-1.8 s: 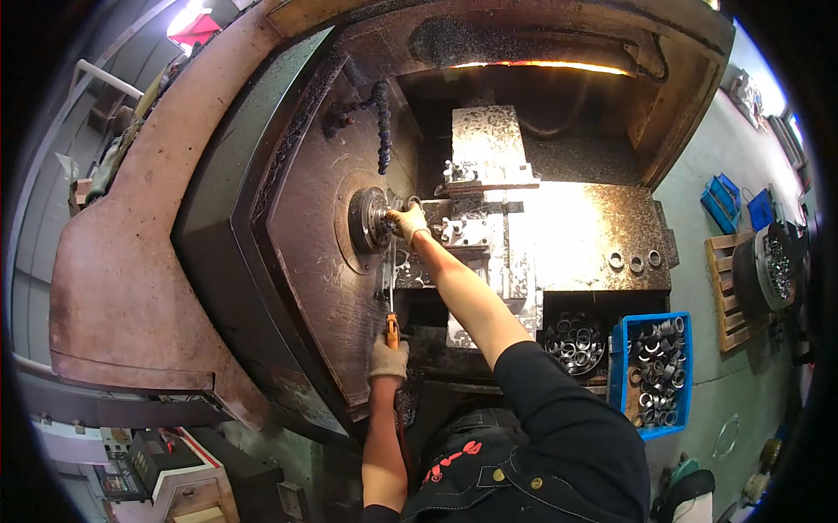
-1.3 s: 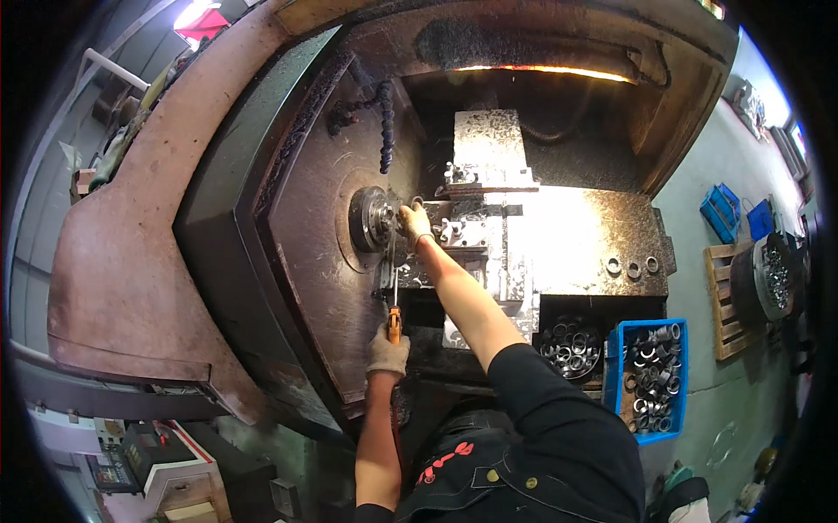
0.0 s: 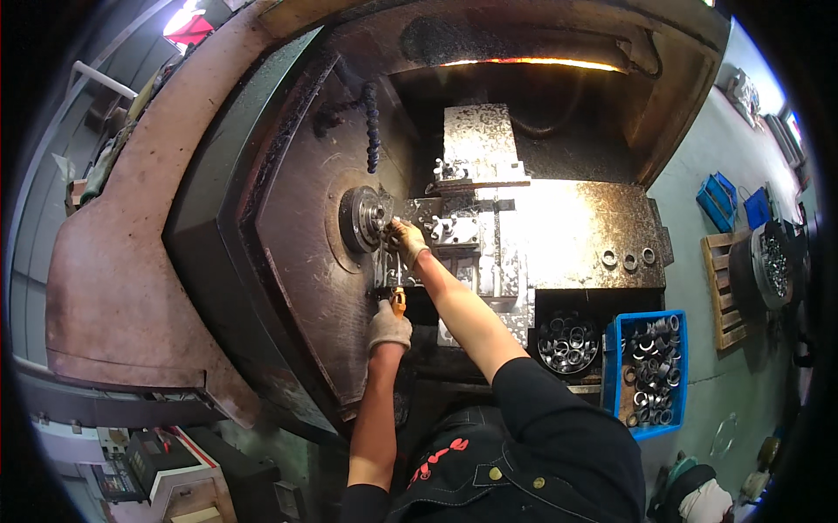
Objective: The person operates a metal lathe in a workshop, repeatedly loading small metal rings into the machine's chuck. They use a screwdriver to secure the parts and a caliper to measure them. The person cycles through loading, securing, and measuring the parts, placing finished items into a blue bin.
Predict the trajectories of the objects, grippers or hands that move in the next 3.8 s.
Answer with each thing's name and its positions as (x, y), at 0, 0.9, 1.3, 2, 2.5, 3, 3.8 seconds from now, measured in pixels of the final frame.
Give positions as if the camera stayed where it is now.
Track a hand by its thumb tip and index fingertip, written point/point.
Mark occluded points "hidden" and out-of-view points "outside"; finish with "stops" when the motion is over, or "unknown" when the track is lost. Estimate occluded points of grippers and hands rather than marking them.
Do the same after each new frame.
orange-handled screwdriver with air blow gun: (398, 293) (393, 277) (403, 271) (412, 263) (388, 277) (401, 320) (268, 489)
left hand: (399, 315)/(390, 308) (390, 300)/(383, 293) (402, 294)/(394, 283) (415, 287)/(409, 274) (389, 301)/(381, 291) (406, 339)/(394, 327) (278, 482)/(278, 471)
right hand: (393, 218)/(390, 219) (394, 222)/(392, 223) (393, 228)/(392, 228) (396, 240)/(394, 241) (397, 228)/(398, 226) (383, 219)/(385, 218) (390, 207)/(394, 210)

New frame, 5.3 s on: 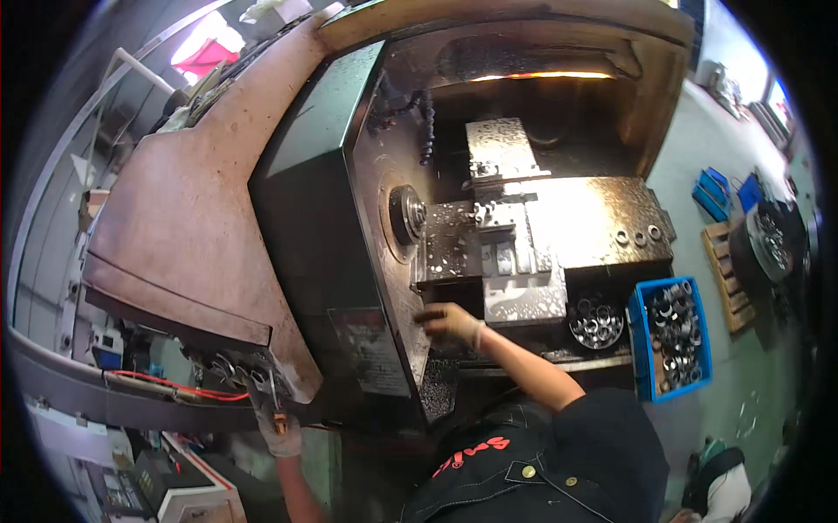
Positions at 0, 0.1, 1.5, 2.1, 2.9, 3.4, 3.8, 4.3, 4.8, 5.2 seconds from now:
orange-handled screwdriver with air blow gun: (279, 412) (288, 405) (562, 449) (585, 516) outside outside outside outside outside (587, 506)
small metal ring: (429, 319) (439, 348) (635, 455) outside outside outside outside outside outside outside
left hand: (282, 410)/(264, 394) (288, 406)/(268, 387) (557, 455)/(564, 443) (576, 508)/(582, 514) (500, 517)/(502, 522) outside outside outside outside outside/(557, 516)
right hand: (427, 330)/(418, 319) (436, 362)/(423, 349) (638, 451)/(645, 440) outside outside outside outside outside outside outside

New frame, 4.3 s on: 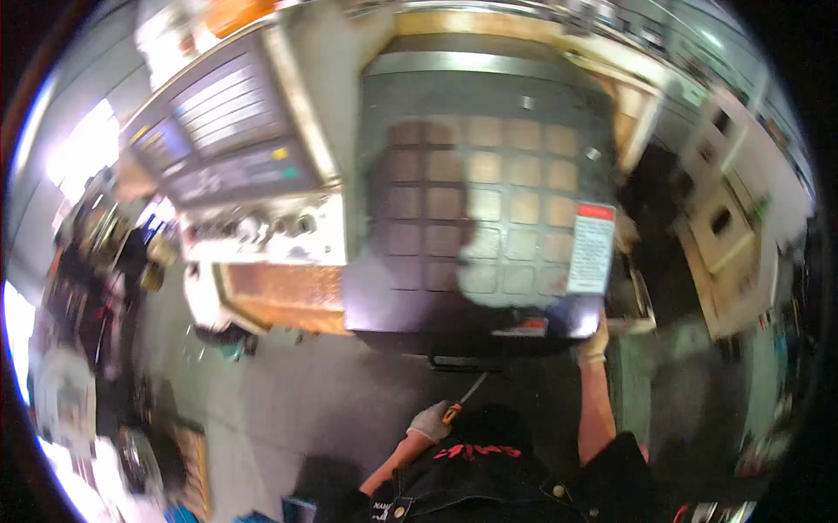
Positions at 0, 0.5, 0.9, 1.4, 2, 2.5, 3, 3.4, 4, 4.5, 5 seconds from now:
orange-handled screwdriver with air blow gun: (457, 407) (362, 406) (351, 432) (381, 408) (370, 442) (378, 419) (391, 409) (394, 417) (394, 422) (400, 422) (380, 428)
gray sliding lathe door with grid window and red-white warning label: (478, 216) (458, 196) (484, 206) (410, 201) (374, 205) (406, 205) (406, 200) (401, 200) (402, 198) (401, 192) (391, 199)
small metal ring: (568, 343) (582, 298) (585, 314) (501, 304) (458, 304) (504, 303) (503, 304) (497, 305) (498, 303) (492, 302) (484, 300)
left hand: (452, 422)/(450, 406) (369, 410)/(368, 410) (377, 412)/(382, 416) (385, 410)/(389, 412) (375, 436)/(379, 437) (384, 421)/(386, 422) (396, 414)/(397, 414) (389, 437)/(390, 436) (403, 427)/(402, 424) (406, 429)/(404, 426) (390, 435)/(388, 432)
right hand: (601, 312)/(591, 302) (586, 300)/(577, 293) (589, 316)/(583, 310) (503, 312)/(497, 308) (455, 309)/(449, 309) (505, 309)/(495, 312) (508, 307)/(496, 309) (498, 308)/(486, 312) (502, 303)/(486, 305) (494, 301)/(482, 303) (488, 301)/(471, 303)

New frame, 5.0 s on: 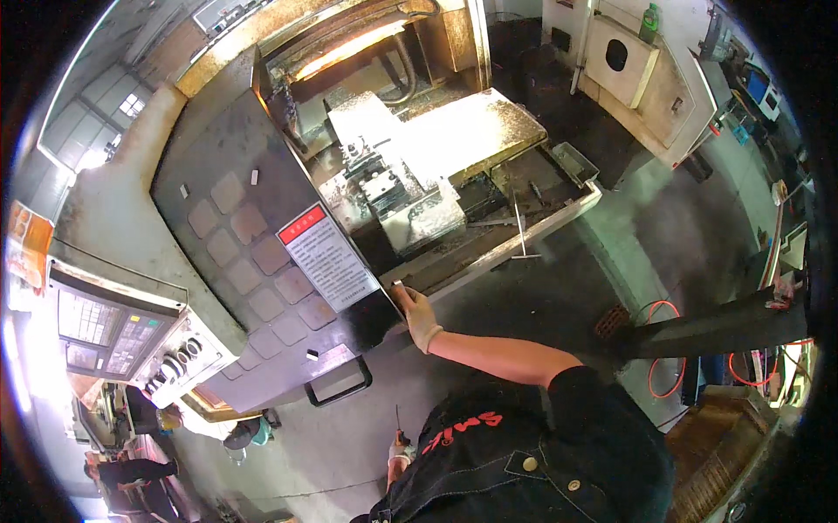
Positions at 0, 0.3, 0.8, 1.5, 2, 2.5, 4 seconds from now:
orange-handled screwdriver with air blow gun: (399, 431) (394, 430) (404, 455) (403, 427) (418, 389) (342, 258) (326, 200)
gray sliding lathe door with grid window and red-white warning label: (246, 265) (230, 276) (224, 294) (197, 245) stops
small metal ring: (397, 285) (366, 307) (320, 349) (317, 223) (330, 217) hidden hidden
left hand: (411, 433)/(409, 430) (406, 435)/(403, 431) (417, 454)/(414, 451) (420, 432)/(408, 425) (429, 394)/(420, 393) (352, 266)/(342, 269) (333, 213)/(325, 213)
right hand: (399, 285)/(388, 294) (373, 301)/(366, 305) (330, 333)/(336, 326) (332, 242)/(340, 239) (344, 251)/(347, 245) (311, 177)/(325, 175) (331, 211)/(331, 220)

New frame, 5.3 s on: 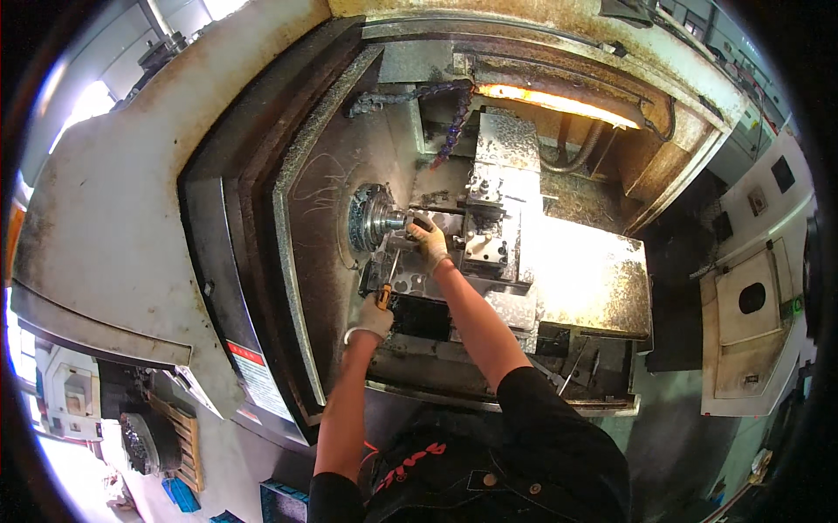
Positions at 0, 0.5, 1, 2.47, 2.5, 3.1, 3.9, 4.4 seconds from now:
orange-handled screwdriver with air blow gun: (386, 288) (394, 299) (326, 464) (220, 401) (222, 395) (338, 497) (379, 497) (374, 516)
gray sliding lathe door with grid window and red-white warning label: (223, 285) (223, 285) (223, 285) (223, 285) (223, 285) (249, 332) (416, 341) (315, 499)
small metal ring: (411, 224) (410, 224) (408, 217) (366, 264) (366, 264) hidden hidden hidden
small shiny metal ring: hidden hidden hidden (311, 437) (316, 440) (336, 460) (527, 496) outside
left hand: (388, 309)/(381, 300) (395, 322)/(388, 310) (333, 456)/(331, 446) (217, 420)/(216, 402) (218, 417)/(216, 398) (351, 500)/(339, 493) (384, 509)/(381, 502) outside/(381, 520)
right hand: (413, 224)/(416, 213) (414, 222)/(416, 213) (413, 221)/(417, 210) (332, 418)/(320, 408) (325, 426)/(314, 418) (328, 440)/(327, 415) (543, 464)/(555, 433) (318, 518)/(326, 518)

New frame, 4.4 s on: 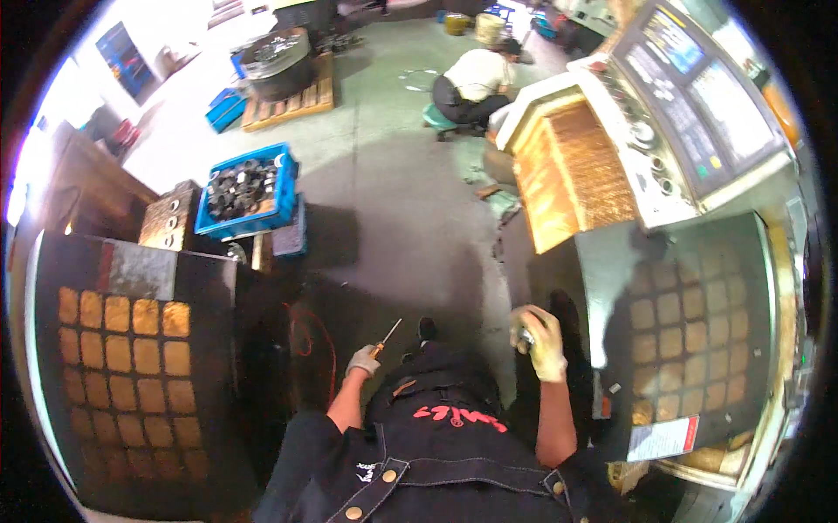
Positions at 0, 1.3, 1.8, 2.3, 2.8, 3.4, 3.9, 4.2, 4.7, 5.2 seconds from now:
orange-handled screwdriver with air blow gun: (381, 344) (367, 399) (376, 396) (420, 368) (401, 384) (384, 361) (401, 359) (401, 357) (405, 362) (394, 356)
small shiny metal ring: (525, 339) (231, 272) hidden hidden hidden hidden hidden hidden hidden hidden
left hand: (377, 362)/(377, 352) (374, 389)/(378, 398) (384, 388)/(380, 392) (415, 365)/(415, 367) (403, 371)/(402, 371) (389, 354)/(392, 356) (407, 354)/(403, 359) (406, 353)/(403, 358) (408, 356)/(402, 361) (399, 348)/(394, 351)
right hand: (530, 317)/(521, 324) (235, 277)/(233, 273) (237, 316)/(233, 318) (248, 352)/(250, 351) (230, 369)/(221, 380) (244, 291)/(245, 291) (252, 301)/(259, 300) (248, 300)/(251, 300) (225, 318)/(226, 316) (227, 306)/(229, 306)

